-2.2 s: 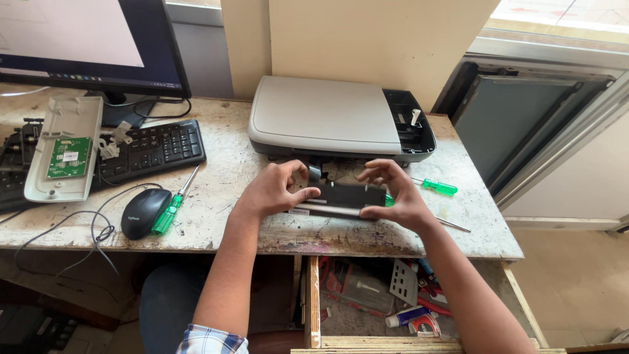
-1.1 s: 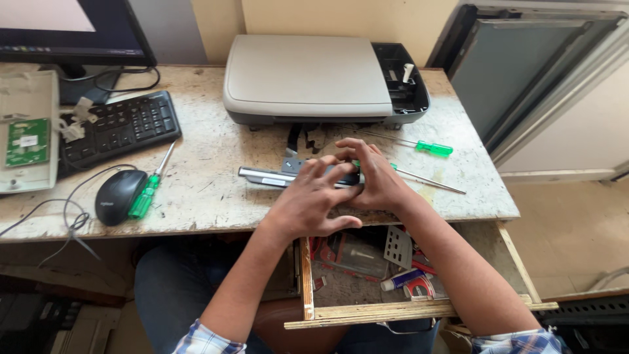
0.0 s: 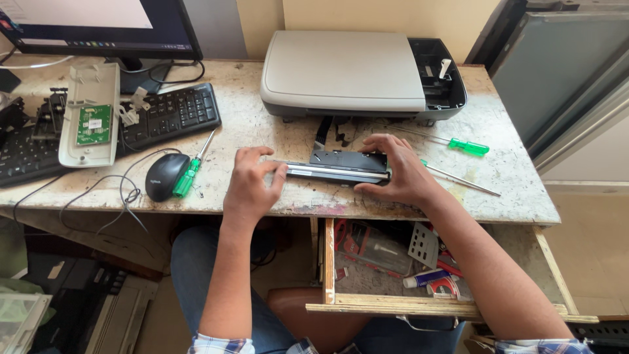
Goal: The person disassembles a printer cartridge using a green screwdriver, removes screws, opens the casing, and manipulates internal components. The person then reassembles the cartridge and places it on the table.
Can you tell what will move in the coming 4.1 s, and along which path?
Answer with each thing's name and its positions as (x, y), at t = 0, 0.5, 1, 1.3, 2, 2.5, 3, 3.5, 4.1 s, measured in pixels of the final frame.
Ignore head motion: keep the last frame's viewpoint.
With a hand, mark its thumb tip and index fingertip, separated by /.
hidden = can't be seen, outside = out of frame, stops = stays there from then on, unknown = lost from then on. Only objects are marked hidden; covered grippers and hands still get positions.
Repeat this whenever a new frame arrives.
left hand: (286, 167)/(281, 165) (273, 156)/(260, 150) (323, 160)/(305, 137) (330, 172)/(311, 142) (329, 178)/(313, 146) (328, 179)/(312, 142) (329, 175)/(312, 149) stops
right hand: (355, 194)/(366, 143) (376, 169)/(370, 148) (388, 156)/(387, 142) (388, 159)/(386, 146) (388, 157)/(385, 147) (388, 157)/(385, 148) (389, 155)/(386, 145) (389, 154)/(386, 144) (387, 141)/(388, 132)

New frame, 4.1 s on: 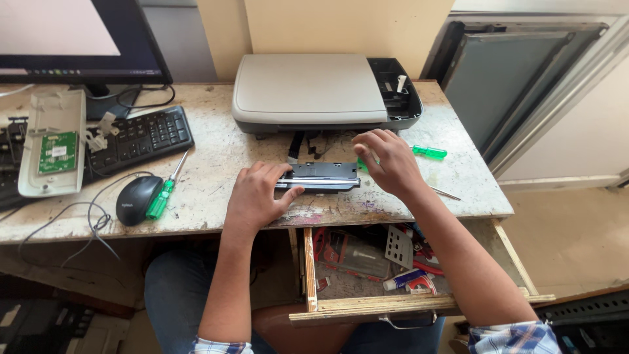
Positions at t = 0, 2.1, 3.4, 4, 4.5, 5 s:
thin green-handled screwdriver: (415, 149) (415, 149) (415, 149) (415, 149) (385, 137) (337, 161)
left hand: (304, 189)/(287, 168) (287, 180)/(280, 158) (289, 165)/(291, 162) (294, 166)/(292, 160) (288, 163)/(291, 161) (272, 157)/(277, 160)
right hand: (354, 153)/(355, 145) (265, 192)/(269, 172) (369, 154)/(374, 146) (415, 153)/(404, 139) (398, 141)/(393, 137) (356, 161)/(356, 164)

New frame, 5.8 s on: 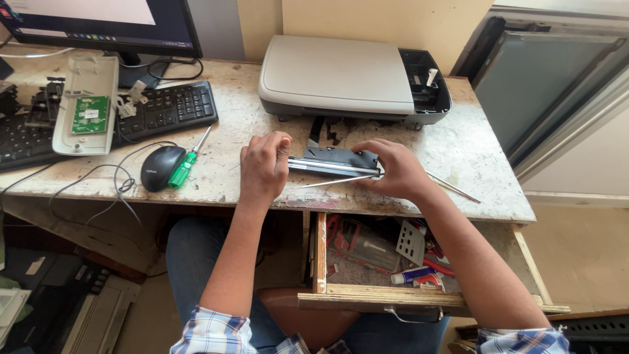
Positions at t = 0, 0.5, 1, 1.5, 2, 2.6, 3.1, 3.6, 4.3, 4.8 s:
thin green-handled screwdriver: (364, 178) (363, 182) (391, 145) (411, 142) (413, 142) (410, 141) (407, 144) (405, 144) (454, 159) (454, 159)
left hand: (288, 136)/(291, 144) (292, 137)/(292, 148) (300, 140)/(297, 147) (299, 140)/(296, 148) (301, 143)/(296, 150) (304, 145)/(298, 151) (305, 152)/(299, 152) (306, 153)/(300, 153) (306, 152)/(299, 150) (274, 87)/(254, 78)
right hand: (357, 185)/(353, 151) (355, 191)/(354, 153) (389, 152)/(402, 146) (402, 151)/(424, 151) (406, 150)/(426, 149) (407, 152)/(427, 151) (403, 152)/(419, 150) (402, 150)/(416, 146) (382, 152)/(391, 148) (408, 136)/(425, 115)

